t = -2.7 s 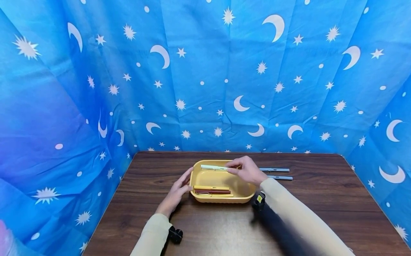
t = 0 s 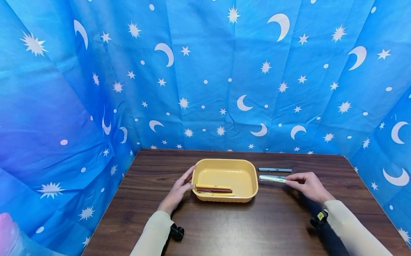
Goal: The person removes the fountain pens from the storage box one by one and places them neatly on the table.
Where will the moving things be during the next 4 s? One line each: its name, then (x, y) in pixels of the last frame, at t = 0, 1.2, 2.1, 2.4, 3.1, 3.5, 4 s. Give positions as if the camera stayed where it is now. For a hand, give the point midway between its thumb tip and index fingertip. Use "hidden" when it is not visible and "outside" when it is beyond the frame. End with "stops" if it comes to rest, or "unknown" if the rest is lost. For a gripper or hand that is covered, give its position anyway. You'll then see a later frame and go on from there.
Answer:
right hand: (275, 180) (276, 187) (276, 186) (276, 185) (276, 184) (278, 180) (274, 166)

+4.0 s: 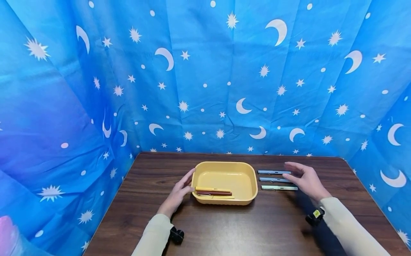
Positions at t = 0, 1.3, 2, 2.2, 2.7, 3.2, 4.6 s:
right hand: (273, 168) (223, 156) (208, 165) (207, 170) (207, 182) (208, 188) (215, 185)

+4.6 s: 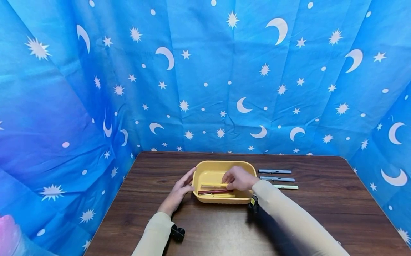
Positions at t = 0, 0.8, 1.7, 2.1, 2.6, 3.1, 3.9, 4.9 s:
yellow fountain pen: (218, 185) (221, 178) (236, 170) (241, 171) (245, 170) (255, 171) (277, 182) (283, 197)
right hand: (216, 184) (218, 177) (234, 170) (239, 170) (243, 170) (254, 170) (275, 182) (280, 195)

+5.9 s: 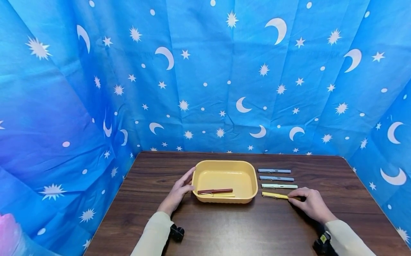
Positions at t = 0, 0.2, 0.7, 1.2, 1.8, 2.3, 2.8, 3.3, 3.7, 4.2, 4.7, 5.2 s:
right hand: (277, 196) (277, 195) (276, 194) (278, 194) (278, 194) (278, 192) (278, 187) (267, 176) (243, 166) (218, 170) (211, 175) (209, 184)

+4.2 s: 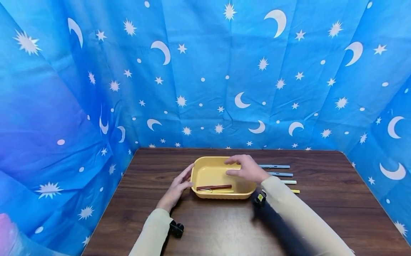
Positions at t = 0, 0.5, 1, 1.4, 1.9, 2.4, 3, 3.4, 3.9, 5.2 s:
dark red fountain pen: (214, 187) (214, 187) (214, 187) (214, 187) (214, 187) (213, 184) (223, 175) (230, 170) (241, 169) (278, 184)
right hand: (216, 166) (209, 172) (208, 181) (209, 184) (209, 185) (209, 183) (217, 174) (225, 171) (236, 170) (273, 185)

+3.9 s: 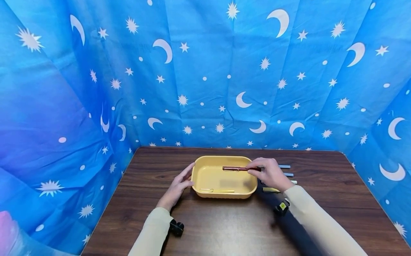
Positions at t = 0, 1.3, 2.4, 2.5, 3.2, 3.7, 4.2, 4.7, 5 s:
dark red fountain pen: (241, 169) (279, 184) (283, 199) stops
right hand: (237, 169) (273, 185) (278, 196) (278, 196) (278, 199) (279, 199) (279, 199) (278, 198) (279, 193)

